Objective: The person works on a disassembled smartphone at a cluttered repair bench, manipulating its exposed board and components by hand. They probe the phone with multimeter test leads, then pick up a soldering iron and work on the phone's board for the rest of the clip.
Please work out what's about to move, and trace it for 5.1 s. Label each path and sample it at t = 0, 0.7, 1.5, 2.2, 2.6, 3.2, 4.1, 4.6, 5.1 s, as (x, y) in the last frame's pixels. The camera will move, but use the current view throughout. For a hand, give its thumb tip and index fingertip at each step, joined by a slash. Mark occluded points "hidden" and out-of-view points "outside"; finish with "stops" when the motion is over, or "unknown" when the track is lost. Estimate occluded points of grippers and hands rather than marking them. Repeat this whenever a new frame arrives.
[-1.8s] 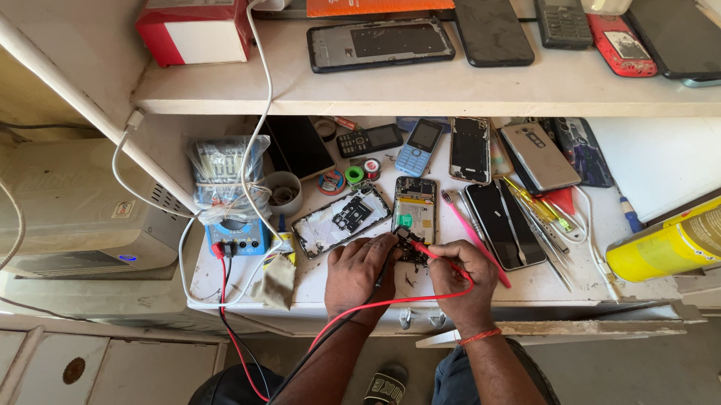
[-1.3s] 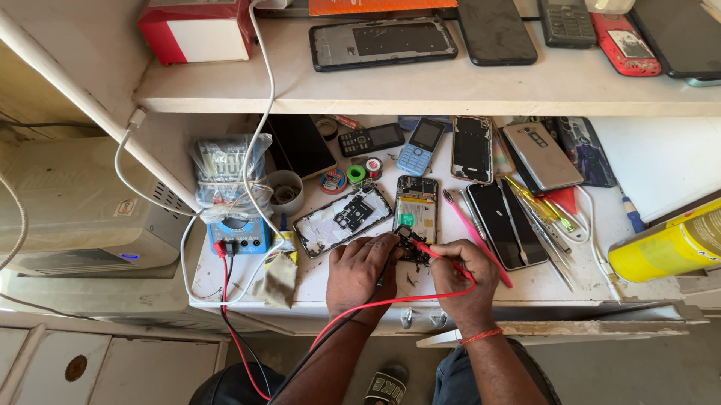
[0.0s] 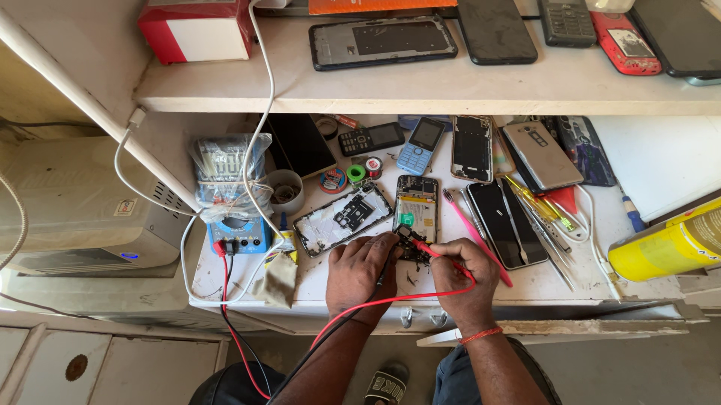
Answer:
red multimeter probe: (434, 254) (453, 248) (449, 271) (446, 262) (445, 264) (432, 256) stops
right hand: (442, 255)/(435, 250) (466, 259)/(459, 250) (462, 267)/(454, 270) (456, 259)/(449, 257) (456, 261)/(447, 259) (437, 259)/(431, 253) stops

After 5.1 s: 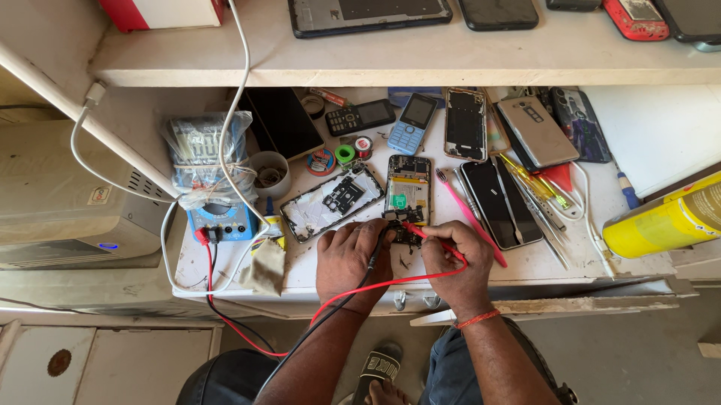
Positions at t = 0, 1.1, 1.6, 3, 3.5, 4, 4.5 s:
red multimeter probe: (427, 236) (428, 236) (426, 237) (426, 237) (424, 237) (477, 204) (412, 249)
left hand: (389, 239)/(383, 223) (390, 238)/(384, 221) (388, 239)/(382, 224) (389, 238)/(382, 223) (386, 239)/(380, 223) (382, 233)/(369, 215) (379, 252)/(361, 227)
right hand: (430, 236)/(427, 232) (433, 234)/(429, 231) (431, 236)/(426, 233) (432, 236)/(427, 232) (429, 236)/(425, 231) (459, 221)/(465, 201) (414, 257)/(414, 227)

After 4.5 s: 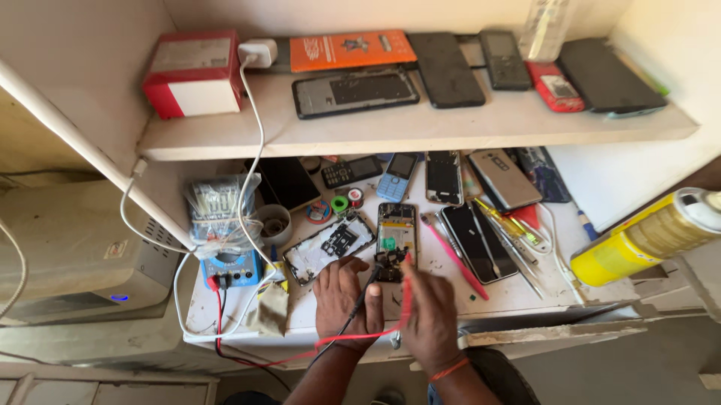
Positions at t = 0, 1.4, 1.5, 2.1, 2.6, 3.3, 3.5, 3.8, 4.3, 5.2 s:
left hand: (378, 285)/(362, 265) (349, 350)/(349, 352) (340, 350)/(342, 349) (419, 335)/(414, 325) (388, 285)/(370, 260) (378, 281)/(370, 254) (379, 278)/(370, 250) (377, 278)/(373, 250) stops
right hand: (409, 289)/(407, 262) (366, 380)/(362, 355) (367, 372)/(366, 358) (464, 301)/(410, 305) (441, 278)/(438, 267) (410, 260)/(407, 238) (411, 258)/(409, 238) (414, 256)/(413, 237) stops

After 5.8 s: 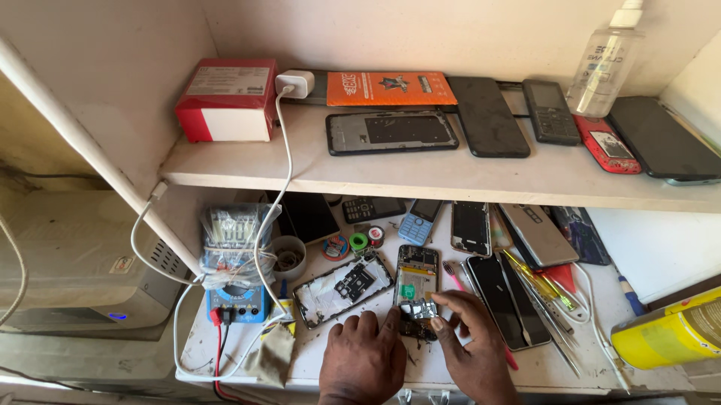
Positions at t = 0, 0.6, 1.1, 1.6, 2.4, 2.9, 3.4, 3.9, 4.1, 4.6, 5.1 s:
small black phone circuit board: (419, 311) (421, 316) (408, 324) (411, 325) stops
left hand: (396, 345)/(395, 308) (397, 343)/(395, 310) (397, 344)/(386, 323) (397, 344)/(384, 325) (394, 341)/(384, 328) (395, 340)/(384, 328) (392, 339)/(384, 326) (392, 339)/(391, 312) stops
right hand: (434, 322)/(435, 295) (438, 327)/(431, 292) (425, 326)/(414, 303) (425, 327)/(425, 316) (422, 339)/(421, 326) (428, 339)/(434, 310) (424, 341)/(431, 320) (425, 338)/(430, 321) (430, 339)/(431, 319) (434, 344)/(433, 324) (425, 336)/(426, 327)

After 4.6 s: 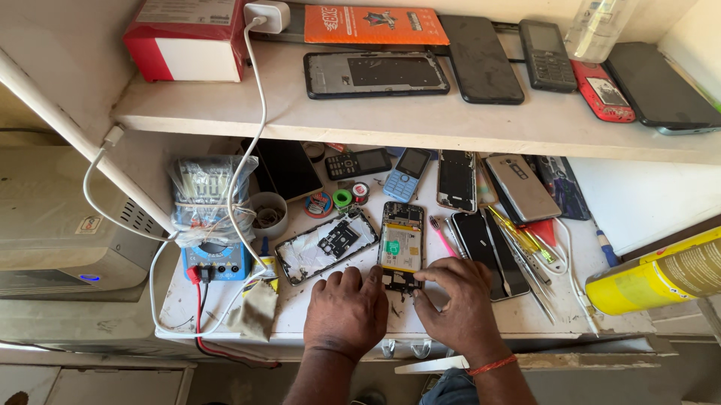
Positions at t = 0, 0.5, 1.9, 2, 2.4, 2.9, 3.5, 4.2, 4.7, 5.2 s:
left hand: (379, 293)/(377, 267) (377, 294)/(377, 271) (381, 301)/(379, 283) stops
right hand: (419, 296)/(418, 278) (410, 289)/(411, 280) (456, 284)/(454, 276) (454, 284)/(453, 277) (453, 283)/(451, 281) (455, 276)/(461, 274) (429, 280)/(433, 273) (417, 284)/(417, 279) (421, 291)/(416, 280) (428, 294)/(416, 280)

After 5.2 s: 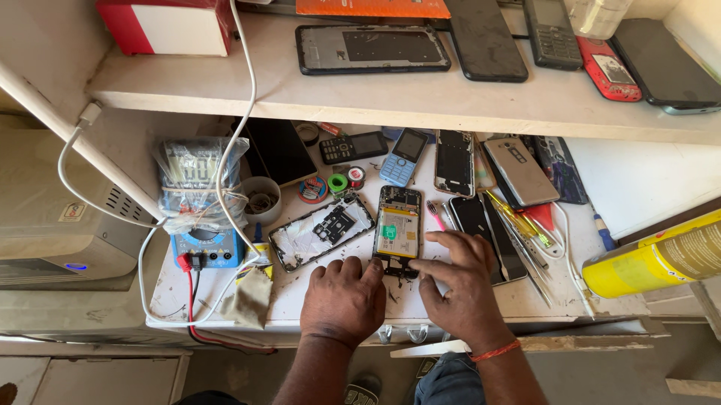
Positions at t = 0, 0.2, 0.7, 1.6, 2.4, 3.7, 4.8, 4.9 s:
thin metal pry tool: (493, 239) (493, 239) (493, 239) (493, 239) (493, 239) hidden (448, 233) (442, 234)
right hand: (425, 278)/(413, 265) (425, 282)/(412, 271) (427, 270)/(423, 255) (437, 327)/(425, 314) (428, 298)/(415, 281) (451, 232)/(455, 232) (430, 251)/(472, 212) (426, 252)/(462, 213)

